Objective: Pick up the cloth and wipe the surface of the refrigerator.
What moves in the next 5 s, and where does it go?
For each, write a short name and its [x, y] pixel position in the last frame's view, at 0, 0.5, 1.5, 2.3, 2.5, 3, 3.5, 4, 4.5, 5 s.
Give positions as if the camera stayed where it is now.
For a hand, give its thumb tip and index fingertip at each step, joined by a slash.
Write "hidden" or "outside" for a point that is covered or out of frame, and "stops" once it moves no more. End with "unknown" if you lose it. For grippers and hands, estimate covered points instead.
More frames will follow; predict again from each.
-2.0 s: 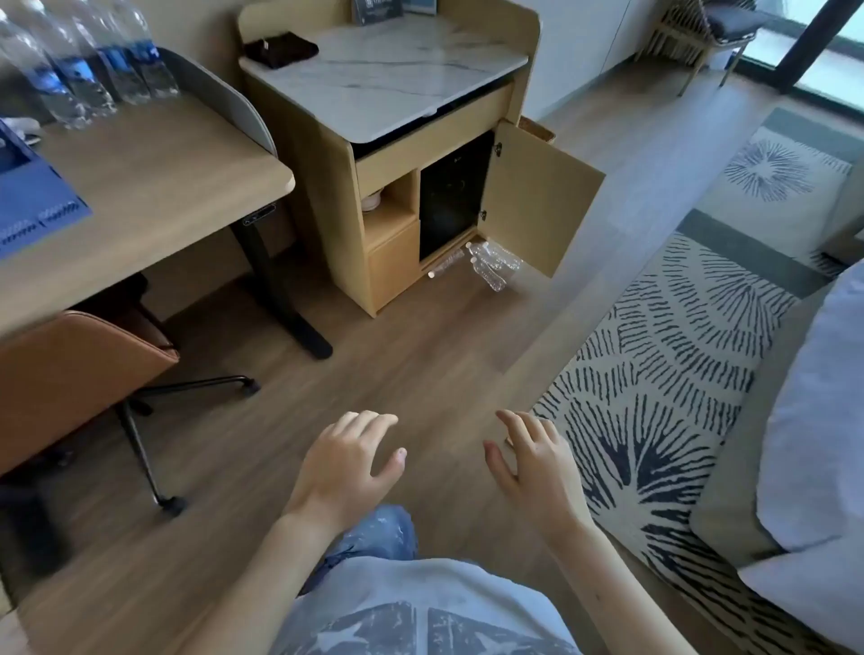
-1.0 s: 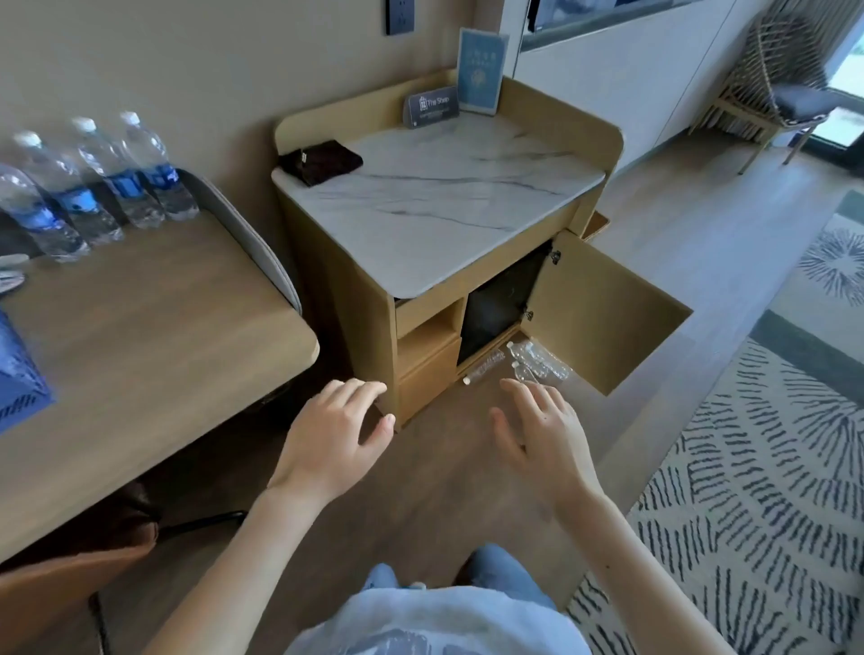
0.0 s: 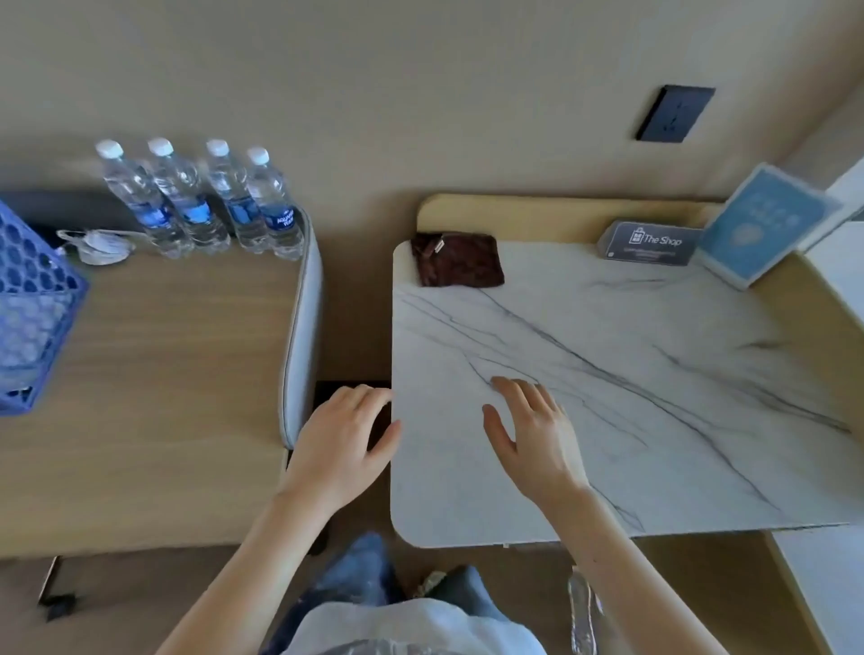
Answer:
dark brown cloth: [458, 259] [458, 259] [458, 259] [447, 264] [450, 272] [493, 344] [569, 386] [559, 473] [551, 548] outside
left hand: [398, 421]/[392, 403] [395, 350]/[391, 345] [415, 266]/[413, 257] [403, 279]/[403, 274] [399, 282]/[399, 275] [423, 335]/[424, 319] [472, 360]/[466, 342] [473, 432]/[465, 405] [450, 494]/[452, 460] outside
right hand: [490, 408]/[497, 386] [468, 356]/[474, 341] [465, 258]/[476, 243] [454, 277]/[471, 259] [457, 288]/[474, 268] [499, 362]/[522, 336] [575, 373]/[597, 351] [557, 456]/[575, 429] [554, 525]/[575, 505] outside

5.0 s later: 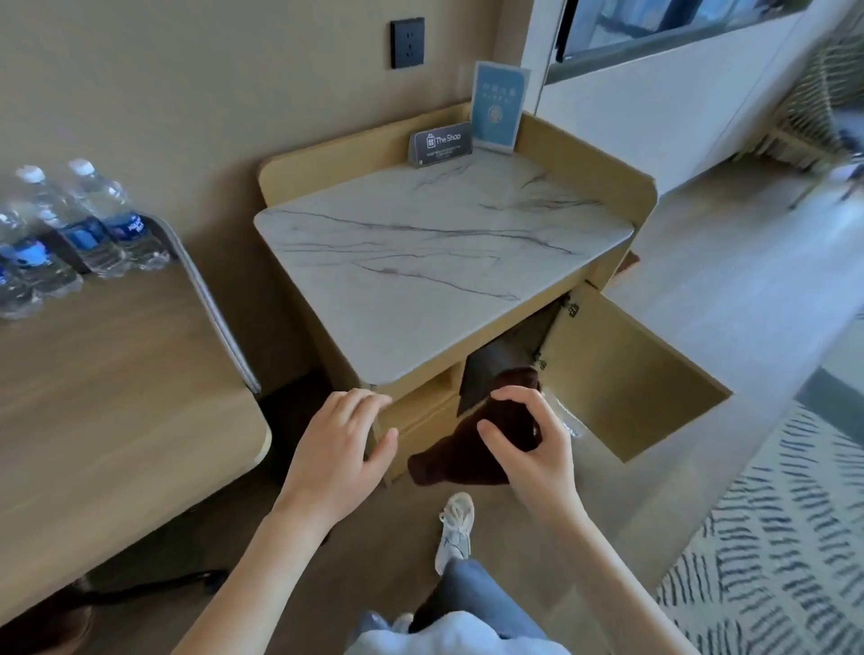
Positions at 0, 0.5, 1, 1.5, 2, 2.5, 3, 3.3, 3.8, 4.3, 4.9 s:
dark brown cloth: [479, 438] [742, 650] outside outside outside outside [794, 308] [721, 308] [593, 354] [525, 410] [523, 408]
left hand: [397, 429]/[392, 407] [607, 551]/[602, 513] outside/[855, 639] outside outside [795, 323]/[769, 313] [746, 357]/[721, 348] [679, 352]/[658, 342] [569, 369]/[555, 363] [509, 425]/[498, 422] [501, 415]/[496, 413]
right hand: [482, 428]/[492, 401] [728, 628]/[761, 602] outside outside outside [863, 304]/outside [781, 308]/[779, 282] [712, 308]/[710, 282] [588, 354]/[582, 338] [524, 411]/[519, 400] [520, 405]/[515, 394]

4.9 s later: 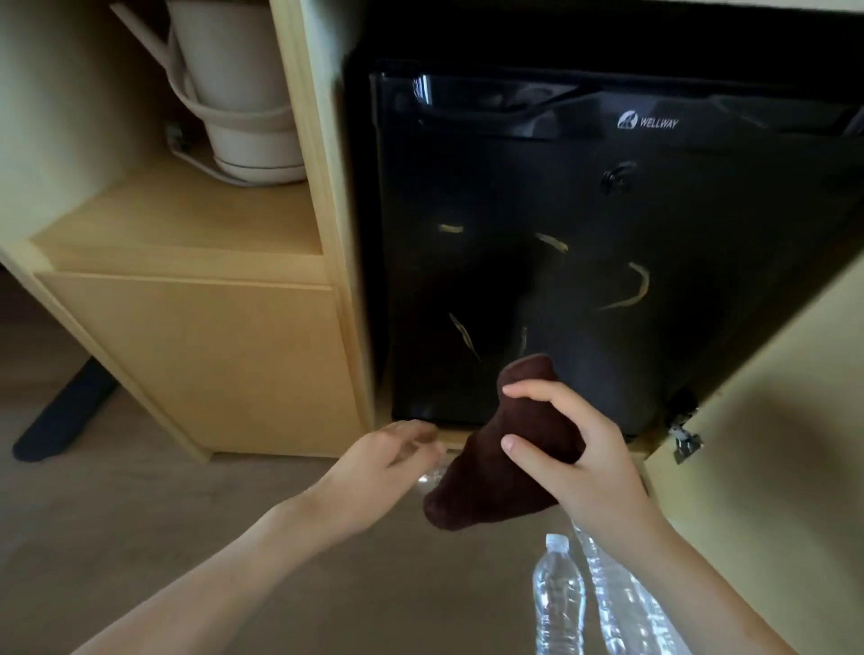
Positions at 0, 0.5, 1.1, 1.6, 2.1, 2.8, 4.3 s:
dark brown cloth: [508, 454] [483, 432] [470, 437] [482, 416] [480, 430] [488, 395] [468, 213]
left hand: [442, 443]/[445, 436] [436, 428]/[448, 426] [476, 456]/[482, 411] [486, 510]/[497, 429] [450, 419]/[462, 378] [449, 397]/[452, 323] [383, 212]/[373, 119]
right hand: [508, 441]/[506, 392] [504, 424]/[505, 378] [470, 410]/[458, 406] [472, 403]/[509, 339] [497, 407]/[489, 365] [495, 393]/[496, 338] [458, 248]/[456, 225]

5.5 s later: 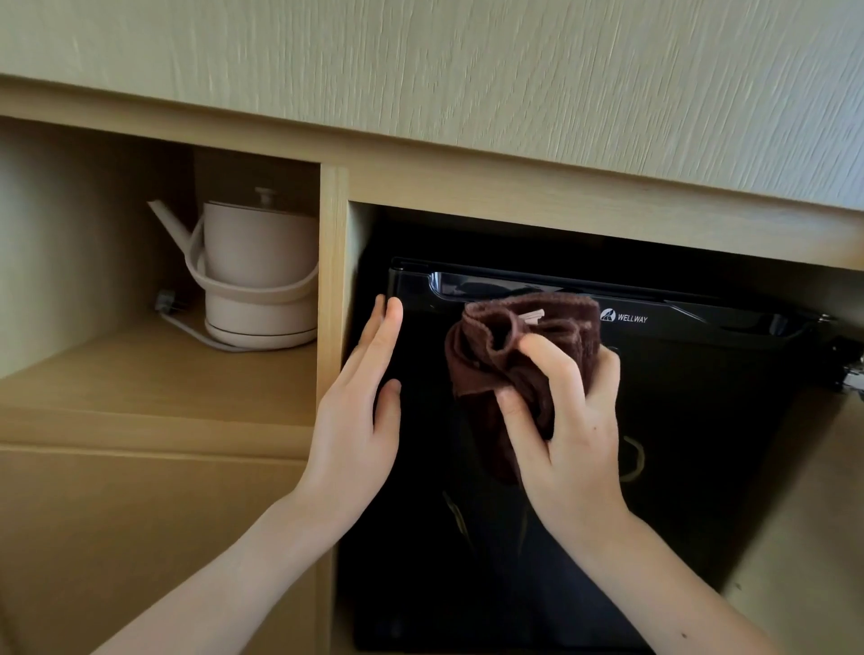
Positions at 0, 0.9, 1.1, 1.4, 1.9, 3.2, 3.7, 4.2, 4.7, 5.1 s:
dark brown cloth: [521, 367] [490, 418] [498, 422] [506, 408] [478, 592] [533, 391] [725, 419] [573, 404] [711, 428] [687, 428]
left hand: [387, 386]/[389, 303] [379, 389]/[390, 298] [379, 389]/[390, 297] [379, 389]/[389, 299] [379, 385]/[386, 301] [409, 400]/[425, 345] [482, 404]/[509, 339] stops
right hand: [508, 385]/[525, 332] [490, 445]/[486, 389] [494, 439]/[494, 385] [493, 419]/[508, 364] [466, 534]/[451, 526] [492, 410]/[531, 361] [689, 411]/[726, 385] [549, 413]/[565, 376] [671, 417]/[704, 393] [659, 420]/[686, 389]

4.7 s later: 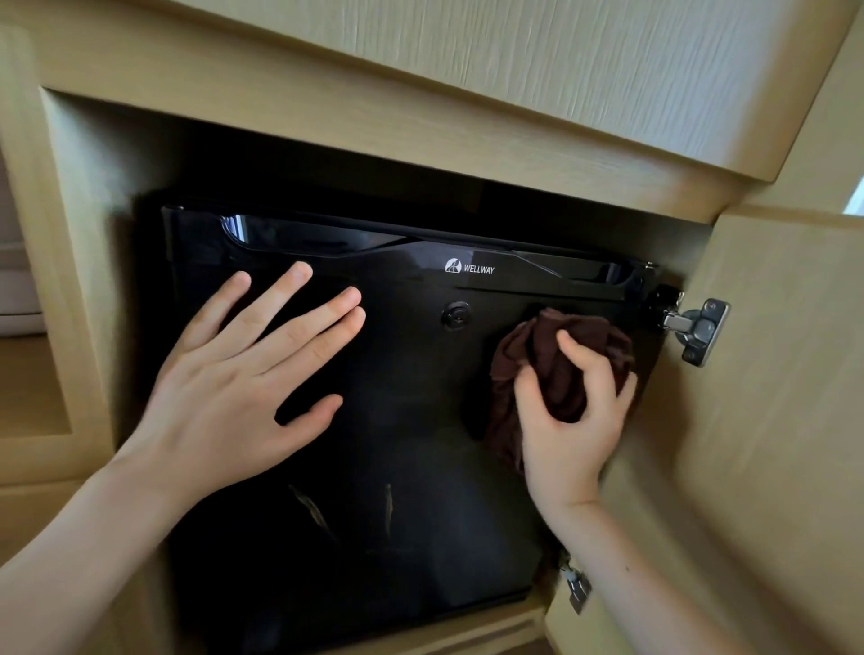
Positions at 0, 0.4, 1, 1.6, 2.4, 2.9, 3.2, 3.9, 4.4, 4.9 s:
dark brown cloth: [559, 378] [538, 380] [468, 399] [576, 401] [488, 407] [439, 426] [442, 412] [439, 407] [409, 430] [339, 516]
left hand: [332, 375]/[347, 297] [329, 377]/[341, 300] [333, 376]/[347, 299] [335, 377]/[350, 310] [329, 389]/[349, 331] [323, 396]/[348, 336] [321, 396]/[348, 339] [318, 395]/[345, 339] [300, 403]/[339, 345] [287, 408]/[319, 333]
right hand: [525, 372]/[553, 345] [513, 375]/[536, 341] [445, 405]/[463, 364] [547, 396]/[573, 367] [466, 409]/[485, 374] [423, 436]/[430, 398] [422, 422]/[433, 386] [420, 415]/[428, 378] [393, 447]/[395, 406] [345, 543]/[324, 513]

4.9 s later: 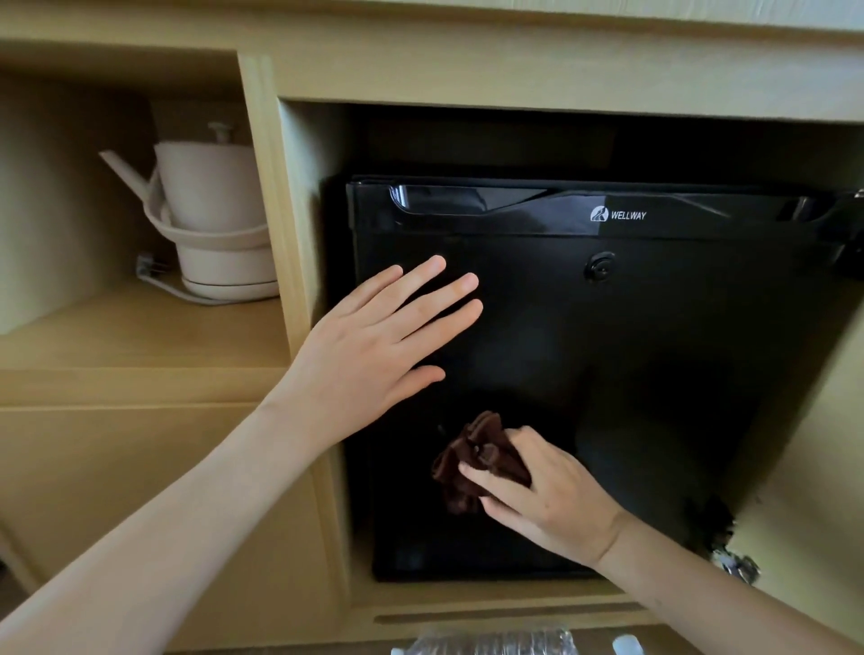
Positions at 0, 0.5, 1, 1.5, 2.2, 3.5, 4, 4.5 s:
dark brown cloth: [481, 459] [448, 438] [531, 314] [428, 417] [416, 411] [601, 368] [733, 377] [499, 408]
left hand: [437, 358]/[465, 288] [421, 347]/[451, 286] [393, 351]/[415, 262] [388, 364]/[416, 262] [383, 310]/[417, 262] [437, 367]/[468, 286] [455, 372]/[488, 285] [431, 378]/[480, 298]
right hand: [487, 483]/[467, 455] [450, 461]/[436, 427] [504, 332]/[516, 287] [432, 447]/[414, 411] [419, 440]/[406, 410] [580, 380]/[588, 339] [702, 373]/[727, 343] [487, 410]/[490, 372]

